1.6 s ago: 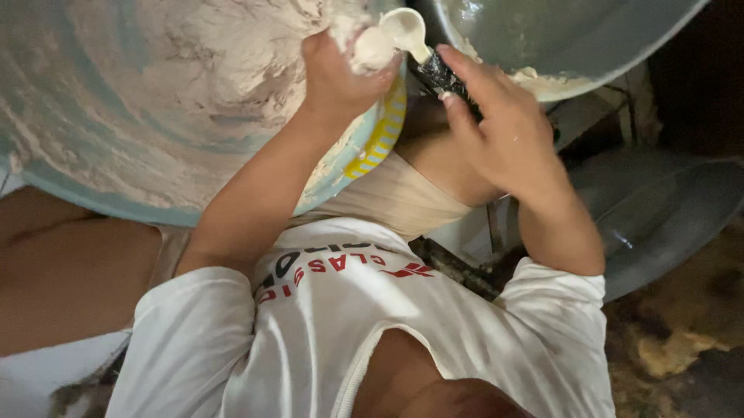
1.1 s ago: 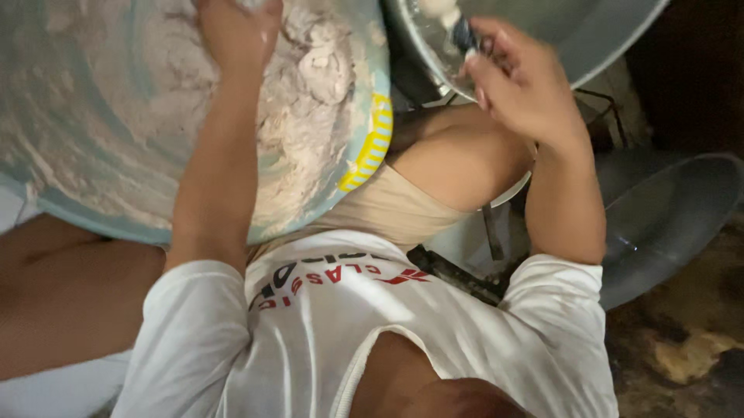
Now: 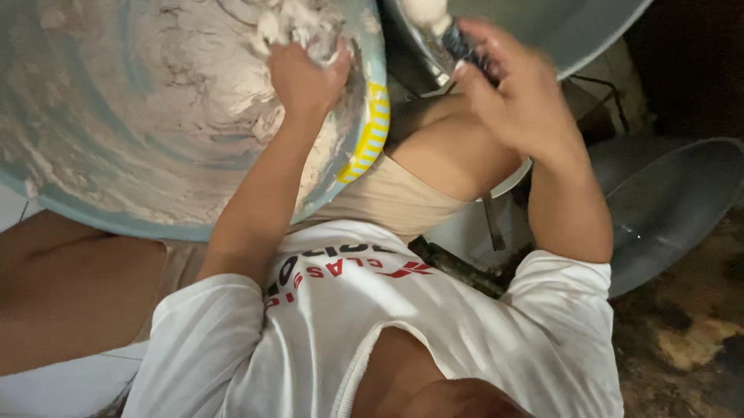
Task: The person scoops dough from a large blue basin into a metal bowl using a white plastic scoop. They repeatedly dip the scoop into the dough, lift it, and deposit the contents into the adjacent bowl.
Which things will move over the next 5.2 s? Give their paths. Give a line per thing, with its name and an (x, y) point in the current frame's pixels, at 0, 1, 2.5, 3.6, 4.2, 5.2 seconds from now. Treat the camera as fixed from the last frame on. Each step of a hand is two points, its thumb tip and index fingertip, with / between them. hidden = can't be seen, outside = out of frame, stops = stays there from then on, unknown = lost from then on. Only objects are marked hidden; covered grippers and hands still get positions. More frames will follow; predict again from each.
white scoop with black handle: (450, 35) (469, 24) (88, 196) outside (401, 32) (414, 37)
pale sticky dough mass: (244, 72) (252, 71) (238, 15) (240, 34) (170, 36) (189, 54)
left hand: (347, 47)/(319, 48) (350, 55)/(327, 61) (297, 90)/(277, 91) (288, 68)/(270, 69) (369, 36)/(341, 9) (362, 31)/(342, 14)
right hand: (463, 75)/(462, 30) (481, 60)/(480, 17) (368, 191)/(336, 151) outside (434, 65)/(423, 22) (448, 68)/(442, 11)

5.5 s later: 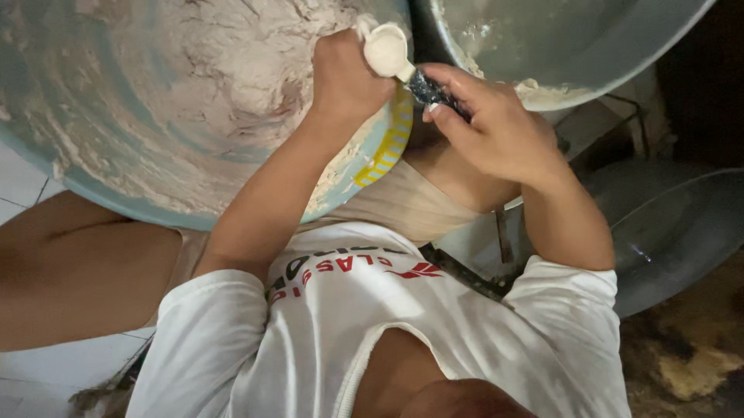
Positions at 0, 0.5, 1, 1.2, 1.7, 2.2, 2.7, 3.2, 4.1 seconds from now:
white scoop with black handle: (415, 80) outside (440, 57) (415, 70) (526, 16) (415, 74) outside (508, 15) (542, 14)
pale sticky dough mass: (238, 70) (267, 49) (243, 61) (243, 59) (242, 65) (239, 65) (250, 45) (242, 60) (235, 73)
left hand: (397, 59)/(381, 51) (283, 36)/(262, 37) (400, 46)/(382, 30) (398, 51)/(386, 40) (368, 39)/(358, 43) (397, 55)/(386, 41) (316, 0)/(280, 7) (401, 36)/(377, 34) (380, 36)/(364, 41)
right hand: (432, 110)/(418, 64) (503, 2)/outside (469, 85)/(466, 52) (439, 103)/(431, 60) (514, 20)/outside (438, 106)/(426, 60) (492, 24)/outside (516, 38)/(511, 32) (529, 34)/(532, 3)

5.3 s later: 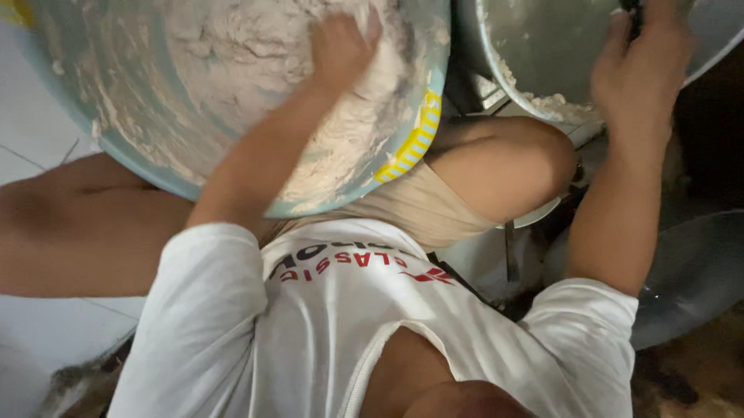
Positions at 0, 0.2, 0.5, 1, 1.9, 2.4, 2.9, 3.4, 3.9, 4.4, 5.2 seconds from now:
white scoop with black handle: (630, 7) (628, 18) (672, 28) hidden hidden hidden (634, 168) outside outside (543, 32) (509, 54)
pale sticky dough mass: (285, 58) (307, 59) (309, 49) (312, 25) (305, 14) (309, 23) (318, 23) (317, 16) (313, 16) (298, 43) (304, 51)
left hand: (368, 21)/(361, 6) outside (270, 98)/(264, 102) (331, 89)/(318, 101) (337, 79)/(341, 93) outside outside (315, 6)/(301, 1) (291, 12)/(279, 11) (414, 42)/(403, 46) (286, 76)/(281, 88)
right hand: (625, 27)/(632, 0) (612, 40)/(633, 7) (664, 32)/(668, 17) (572, 160)/(587, 152) (480, 124)/(479, 125) (488, 132)/(480, 138) (633, 171)/(646, 159) outside (625, 21)/outside (547, 61)/(551, 41) (525, 91)/(522, 60)

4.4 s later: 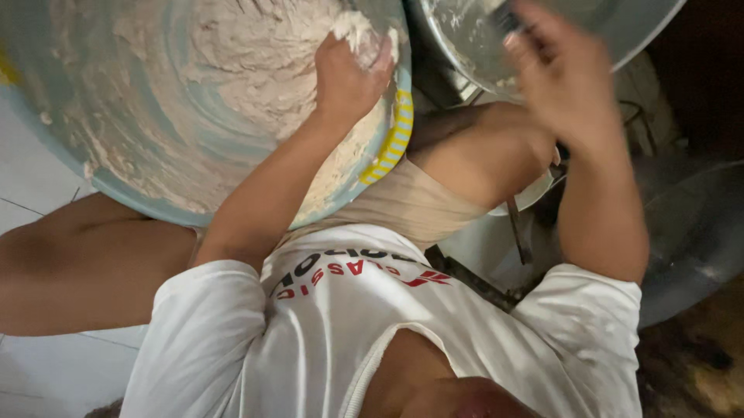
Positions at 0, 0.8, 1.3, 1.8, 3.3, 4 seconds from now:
white scoop with black handle: (502, 17) (475, 44) (553, 32) (432, 96) outside (427, 85)
pale sticky dough mass: (273, 64) (284, 73) (278, 71) (269, 72) (293, 65) (278, 69)
left hand: (384, 47)/(373, 53) (269, 99)/(267, 111) (378, 77)/(371, 61) (396, 81)/(375, 70) (319, 35)/(281, 26) (402, 70)/(386, 65)
right hand: (511, 44)/(512, 25) (496, 77)/(489, 48) (540, 51)/(541, 25) (456, 119)/(448, 86) (547, 21)/outside (447, 112)/(439, 77)

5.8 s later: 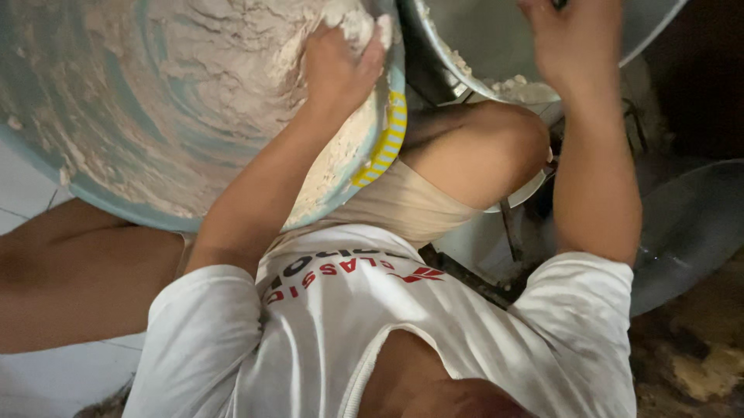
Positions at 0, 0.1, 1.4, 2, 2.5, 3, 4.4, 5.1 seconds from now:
white scoop with black handle: hidden (528, 25) (420, 83) (519, 33) (415, 82) outside (522, 22) (484, 24)
pale sticky dough mass: (256, 52) (249, 60) (263, 70) (257, 82) (259, 77) (297, 69) (255, 76) (262, 69)
left hand: (379, 35)/(368, 44) (393, 42)/(374, 44) (400, 69)/(392, 57) (370, 64)/(362, 55) (399, 73)/(387, 69) outside (383, 41)/(367, 42) (369, 42)/(349, 33)

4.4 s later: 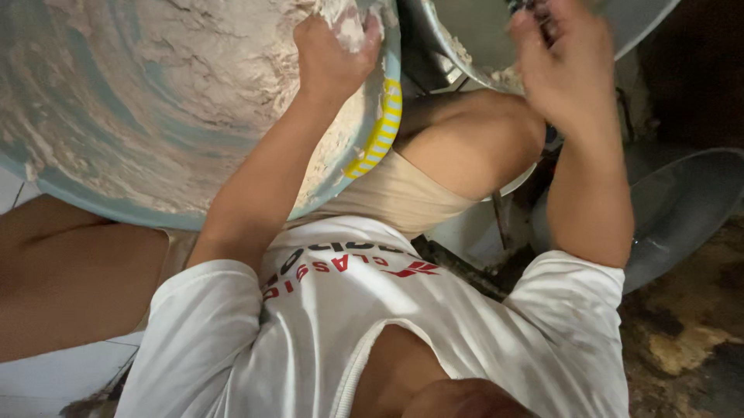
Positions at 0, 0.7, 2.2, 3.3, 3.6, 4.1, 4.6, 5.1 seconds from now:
white scoop with black handle: (520, 6) (481, 7) outside (493, 14) (415, 67) outside outside outside
pale sticky dough mass: (238, 58) (245, 50) (238, 48) (243, 68) (242, 65) (259, 60) (271, 56) (270, 40)
left hand: (374, 23)/(357, 23) (359, 22)/(338, 13) (378, 26)/(366, 23) (376, 34)/(360, 28) (401, 46)/(392, 31) unknown
right hand: (513, 22)/(516, 8) (493, 43)/outside outside (497, 45)/(493, 8) (437, 98)/(430, 53) (539, 17)/outside (562, 8)/outside (551, 12)/outside

